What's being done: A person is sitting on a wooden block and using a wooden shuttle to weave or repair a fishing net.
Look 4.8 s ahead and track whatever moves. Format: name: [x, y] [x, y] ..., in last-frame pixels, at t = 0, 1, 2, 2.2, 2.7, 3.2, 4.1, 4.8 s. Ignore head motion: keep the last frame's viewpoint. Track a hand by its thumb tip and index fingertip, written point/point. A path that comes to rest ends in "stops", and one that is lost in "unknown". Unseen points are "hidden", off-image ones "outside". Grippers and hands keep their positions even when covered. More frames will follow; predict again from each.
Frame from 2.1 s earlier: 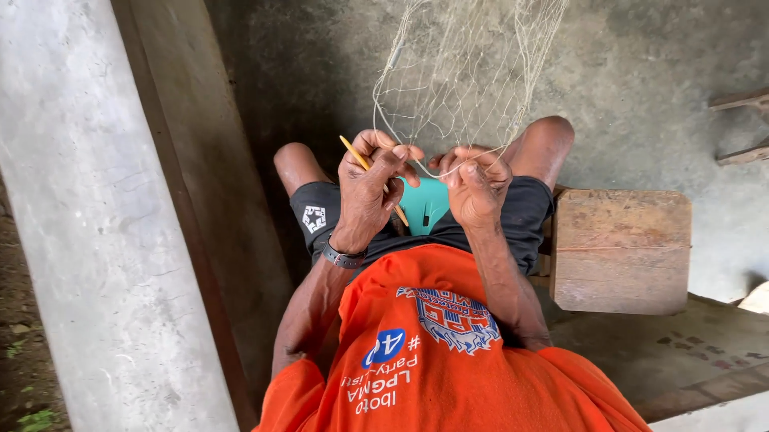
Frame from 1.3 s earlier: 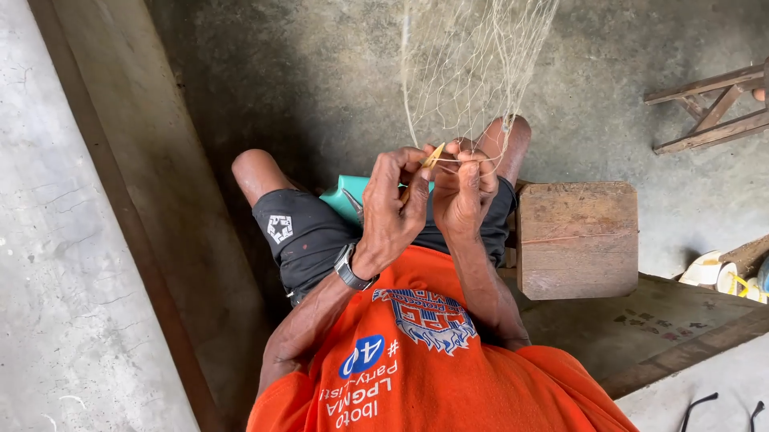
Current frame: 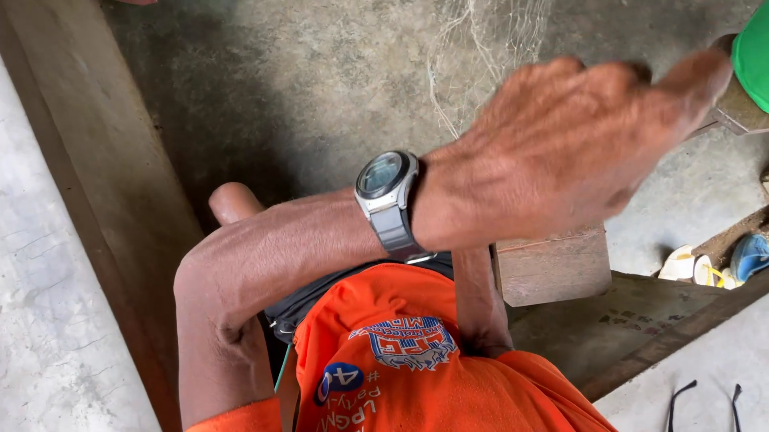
wooden netting shuttle: hidden [468, 253] [394, 174] [412, 196] [472, 268] [421, 281] [374, 199] [426, 213]
white fishing net: [487, 48] [457, 121] [453, 101] [440, 106] [459, 125] [447, 140] [439, 136] [429, 128]
left hand: [608, 122]/[704, 61] [473, 261]/[487, 254] [441, 180]/[440, 186] [460, 213]/[457, 214] [512, 300]/[518, 299] [449, 312]/[463, 295] [400, 200]/[419, 200] [448, 274]/[464, 263]
right hand: [467, 179]/[477, 165] [441, 197]/[453, 192] [429, 203]/[444, 201] [433, 205]/[438, 199] [456, 213]/[470, 201] [438, 232]/[450, 209] [448, 211]/[442, 211] [437, 199]/[430, 197]

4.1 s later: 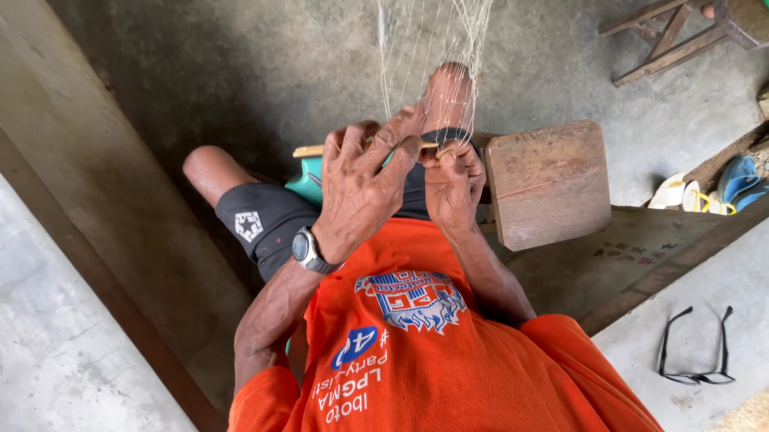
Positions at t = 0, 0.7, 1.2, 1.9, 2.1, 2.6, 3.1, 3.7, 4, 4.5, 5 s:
wooden netting shuttle: [365, 149] [426, 160] [418, 208] [410, 203] [432, 234] [436, 224] [387, 147] [396, 135] [417, 145] [405, 200] [451, 243]
white fishing net: [433, 67] [421, 59] [445, 74] [457, 74] [458, 74] [461, 73] [463, 66] [446, 74] [433, 66] [452, 70] [479, 74]
left hand: [396, 147]/[417, 145] [455, 227]/[471, 214] [422, 264]/[440, 263] [427, 214]/[436, 214] [443, 239]/[454, 237] [452, 224]/[464, 222] [431, 144]/[439, 146] [435, 144]/[448, 147] [457, 161]/[462, 164] [412, 202]/[422, 198] [463, 245]/[474, 245]
right hand: [447, 156]/[439, 156] [433, 143]/[425, 142] [455, 156]/[445, 154] [462, 145]/[458, 136] [449, 157]/[454, 142] [437, 163]/[450, 147] [464, 146]/[457, 147] [449, 156]/[444, 157] [436, 161]/[431, 159] [448, 148]/[442, 152] [442, 168]/[462, 143]

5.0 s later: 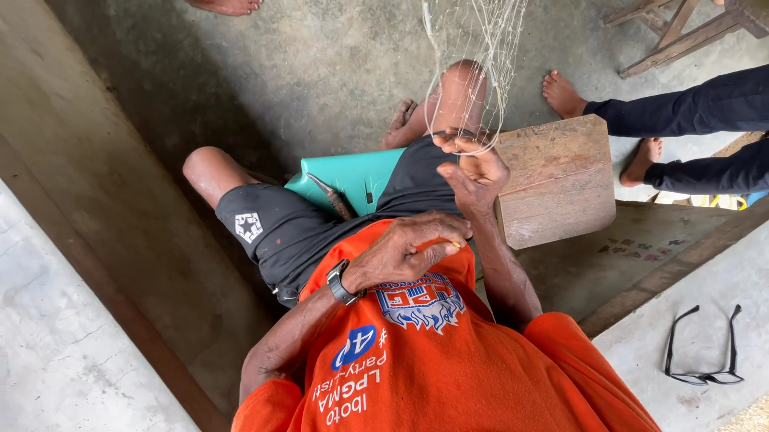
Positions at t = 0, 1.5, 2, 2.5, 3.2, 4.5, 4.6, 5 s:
wooden netting shuttle: [445, 245] [393, 125] [393, 127] [420, 142] [372, 211] [400, 162] [396, 161] [377, 173]
white fishing net: [471, 70] [444, 68] [442, 68] outside outside outside outside outside
left hand: [457, 247]/[468, 246] [431, 131]/[451, 131] [434, 134]/[451, 135] [452, 184]/[462, 173] [375, 208]/[386, 211] [399, 164]/[408, 169] [397, 162]/[406, 168] [364, 147]/[368, 150]
right hand: [436, 166]/[456, 141] [461, 152]/[450, 153] [457, 152]/[448, 153] [414, 167]/[412, 149] [436, 154]/[427, 150] [425, 126]/[422, 121] [429, 123]/[424, 118] [487, 125]/[489, 121]

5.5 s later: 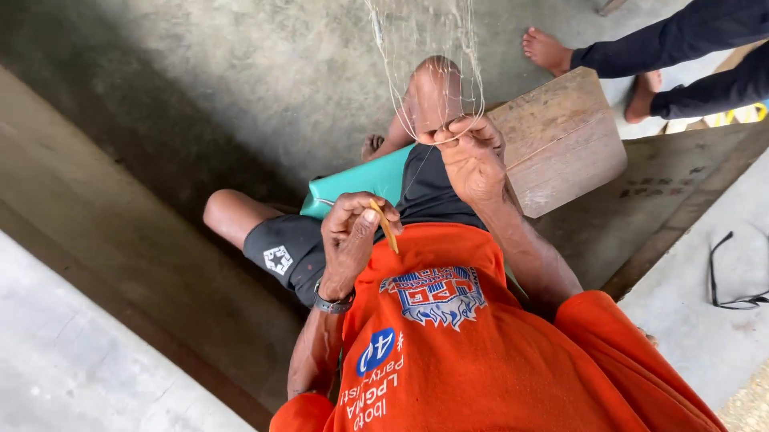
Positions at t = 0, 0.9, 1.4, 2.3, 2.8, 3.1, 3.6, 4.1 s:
wooden netting shuttle: [386, 226] [433, 263] [400, 210] [404, 220] [492, 231] [521, 243] [439, 165] [433, 199]
white fishing net: [429, 70] [421, 88] [412, 97] [396, 106] [431, 103] [442, 102] [446, 83] [430, 95]
left hand: [371, 214]/[378, 203] [438, 260]/[450, 244] [410, 205]/[421, 193] [438, 226]/[459, 220] [526, 303]/[533, 281] [593, 280]/[595, 262] [464, 139]/[500, 121] [454, 193]/[475, 192]
right hand: [466, 140]/[453, 128] [449, 163]/[432, 140] [450, 167]/[427, 153] [442, 190]/[423, 198] [479, 183]/[460, 177] [483, 188]/[467, 180] [465, 193]/[463, 186] [449, 203]/[448, 198]

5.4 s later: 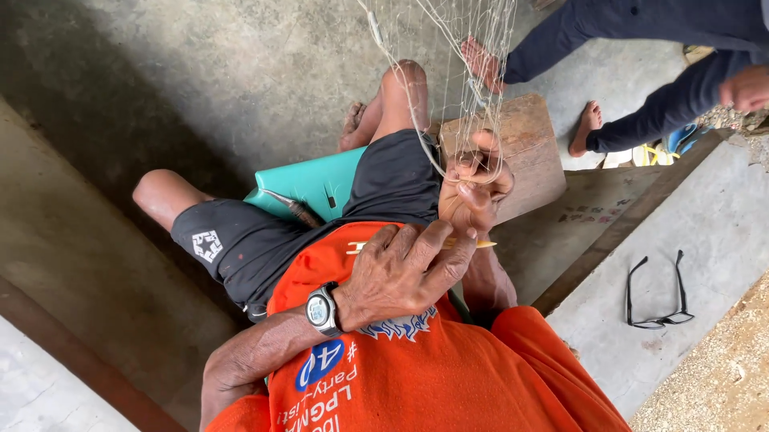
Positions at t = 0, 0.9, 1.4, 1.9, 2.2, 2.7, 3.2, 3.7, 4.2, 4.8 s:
wooden netting shuttle: [423, 246] [427, 236] [417, 238] [431, 229] [431, 247] [435, 235] [409, 220] [409, 221] [376, 203] [373, 328]
white fishing net: [454, 82] [429, 61] [408, 69] [418, 68] [396, 95] [408, 98] [403, 94] [411, 92] [411, 81] [409, 68]
left hand: [449, 264]/[472, 237] [438, 246]/[475, 222] [428, 242]/[457, 224] [439, 234]/[467, 218] [450, 249]/[470, 236] [462, 231]/[460, 224] [416, 219]/[416, 192] [409, 208]/[420, 187] [377, 200]/[377, 180] [375, 341]/[382, 322]
right hand: [459, 182]/[476, 174] [447, 159]/[449, 155] [431, 165]/[448, 150] [430, 177]/[448, 160] [414, 207]/[428, 180] [416, 182]/[413, 172] [426, 155]/[416, 154] [431, 154]/[420, 152] [438, 149]/[428, 150] [432, 146]/[427, 153]

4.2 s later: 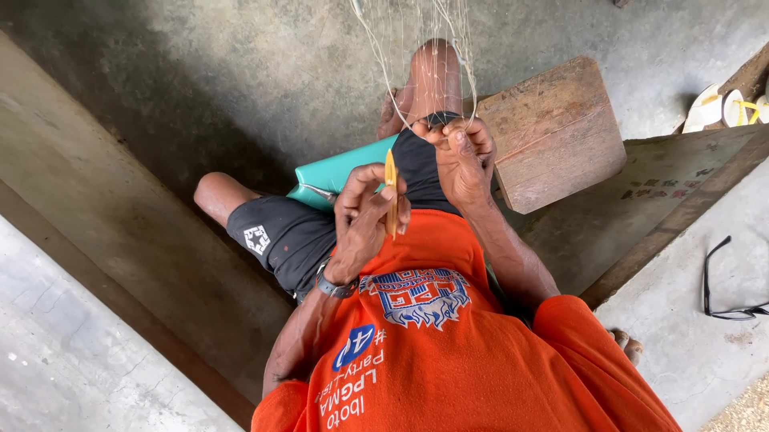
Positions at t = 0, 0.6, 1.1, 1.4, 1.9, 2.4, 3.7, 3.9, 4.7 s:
wooden netting shuttle: [392, 194] [374, 320] [375, 147] [375, 147] [404, 156] hidden [417, 237] [427, 257] [386, 148]
white fishing net: [423, 66] [419, 52] [422, 52] [415, 71] [402, 66] outside [423, 69] [428, 66] [423, 60]
left hand: [391, 192]/[392, 172] [377, 332]/[382, 315] [383, 142]/[402, 140] [390, 143]/[405, 141] [415, 163]/[433, 154] [351, 234]/[360, 223] [433, 235]/[450, 216] [448, 269]/[472, 237] [412, 151]/[424, 144]
right hand: [457, 133]/[447, 135] [451, 131]/[446, 139] [461, 137]/[455, 144] [460, 142]/[448, 155] [442, 152]/[435, 161] [442, 150]/[439, 147] [451, 155]/[441, 153] [441, 167]/[441, 153] [471, 143]/[461, 158]

